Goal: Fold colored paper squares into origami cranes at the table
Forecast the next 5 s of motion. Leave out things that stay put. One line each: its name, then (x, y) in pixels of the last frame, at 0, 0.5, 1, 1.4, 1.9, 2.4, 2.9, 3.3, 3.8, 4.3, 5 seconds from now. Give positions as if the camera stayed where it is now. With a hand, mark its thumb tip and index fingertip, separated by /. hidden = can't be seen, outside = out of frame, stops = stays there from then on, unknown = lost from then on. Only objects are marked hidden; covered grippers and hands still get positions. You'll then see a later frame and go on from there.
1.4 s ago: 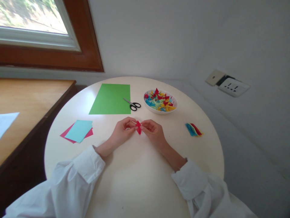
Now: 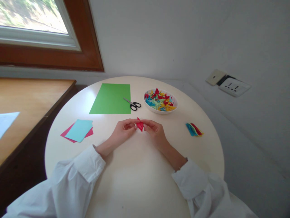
red folded origami paper: (140, 125) (140, 125) (139, 126) (139, 126) (139, 126) (139, 125) (139, 124) (141, 130) (143, 130) (143, 128) (143, 124)
left hand: (139, 127)/(141, 123) (140, 126)/(141, 122) (140, 126)/(140, 124) (138, 126)/(139, 123) (138, 125)/(139, 126) (139, 126)/(138, 127) (140, 125)/(140, 128) (143, 130)/(141, 135) (144, 128)/(143, 135) (143, 127)/(139, 135) (135, 119)/(133, 125)
right hand: (143, 126)/(139, 122) (141, 127)/(139, 122) (140, 127)/(139, 124) (140, 126)/(140, 125) (141, 126)/(140, 125) (140, 127)/(140, 126) (140, 126)/(141, 127) (141, 125)/(145, 132) (142, 124)/(146, 131) (143, 123)/(146, 131) (146, 120)/(145, 128)

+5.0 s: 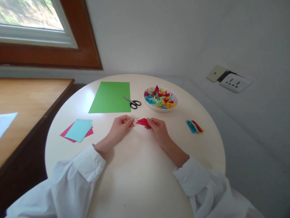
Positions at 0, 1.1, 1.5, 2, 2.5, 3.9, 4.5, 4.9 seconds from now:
left hand: (136, 118)/(133, 123) (139, 124)/(139, 123) (142, 125)/(140, 122) (142, 124)/(140, 125) (141, 123)/(140, 124) (140, 124)/(138, 126) (140, 124)/(136, 126) (140, 124)/(135, 124)
right hand: (146, 118)/(145, 127) (141, 125)/(142, 123) stops

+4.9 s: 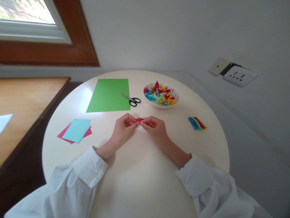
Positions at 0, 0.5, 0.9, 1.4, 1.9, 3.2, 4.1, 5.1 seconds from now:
left hand: (140, 123)/(135, 123) (138, 124)/(133, 121) (141, 124)/(136, 119) (141, 124)/(141, 125) (142, 125)/(140, 127) (141, 121)/(140, 122) stops
right hand: (140, 123)/(142, 124) (140, 123)/(148, 121) (141, 123)/(147, 121) (140, 124)/(147, 121) (141, 123)/(141, 121) (141, 123)/(140, 123) (140, 124)/(141, 122) (139, 127)/(139, 126)

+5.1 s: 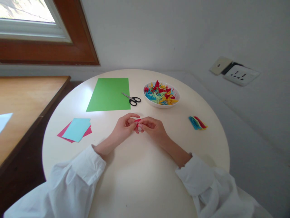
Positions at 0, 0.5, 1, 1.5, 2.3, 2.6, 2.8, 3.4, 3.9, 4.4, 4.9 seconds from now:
left hand: (141, 123)/(141, 118) (140, 125)/(140, 119) (140, 125)/(140, 120) (138, 126)/(141, 125) (142, 124)/(138, 125) (142, 125)/(138, 125) (142, 124)/(138, 125) (143, 124)/(138, 123) (145, 126)/(138, 123) (144, 125)/(140, 132) (145, 126)/(141, 133)
right hand: (139, 126)/(139, 125) (139, 126)/(140, 127) (139, 126)/(140, 126) (140, 125)/(141, 125) (140, 122)/(146, 120) (141, 122)/(147, 116) (141, 122)/(146, 117) (141, 122)/(144, 116) (141, 122)/(143, 116) (143, 120)/(144, 116) (141, 121)/(147, 129)

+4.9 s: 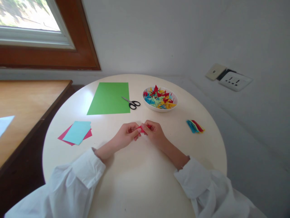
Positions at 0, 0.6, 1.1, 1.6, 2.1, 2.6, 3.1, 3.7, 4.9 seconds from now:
red folded origami paper: (141, 129) (139, 125) stops
left hand: (144, 129)/(140, 136) (141, 125)/(141, 127) (140, 124)/(138, 122) (139, 123)/(137, 122) (139, 124)/(137, 123) (141, 126)/(139, 122) (142, 126)/(139, 125) (142, 126)/(139, 126) (141, 126)/(137, 128)
right hand: (140, 125)/(146, 132) (142, 124)/(140, 125) (141, 125)/(140, 123) (140, 127)/(139, 123) (139, 128)/(138, 126) (140, 127)/(139, 125) (141, 126)/(140, 125) stops

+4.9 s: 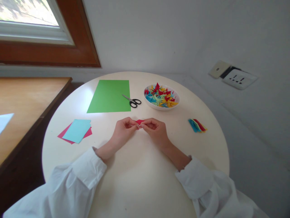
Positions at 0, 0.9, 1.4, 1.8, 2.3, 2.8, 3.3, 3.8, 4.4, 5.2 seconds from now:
left hand: (142, 125)/(138, 127) (143, 126)/(138, 121) (142, 126)/(140, 127) (142, 126)/(140, 127) (141, 126)/(140, 125) (140, 127)/(140, 127) (141, 123)/(142, 120) (137, 120)/(141, 120) (135, 121)/(137, 124) (136, 122)/(136, 126)
right hand: (141, 125)/(142, 124) (141, 125)/(143, 125) (140, 126)/(142, 126) (140, 125)/(144, 122) (140, 124)/(144, 122) (140, 125)/(142, 121) (141, 121)/(143, 120) (138, 121)/(141, 121) (138, 122)/(141, 123) (137, 126)/(135, 124)

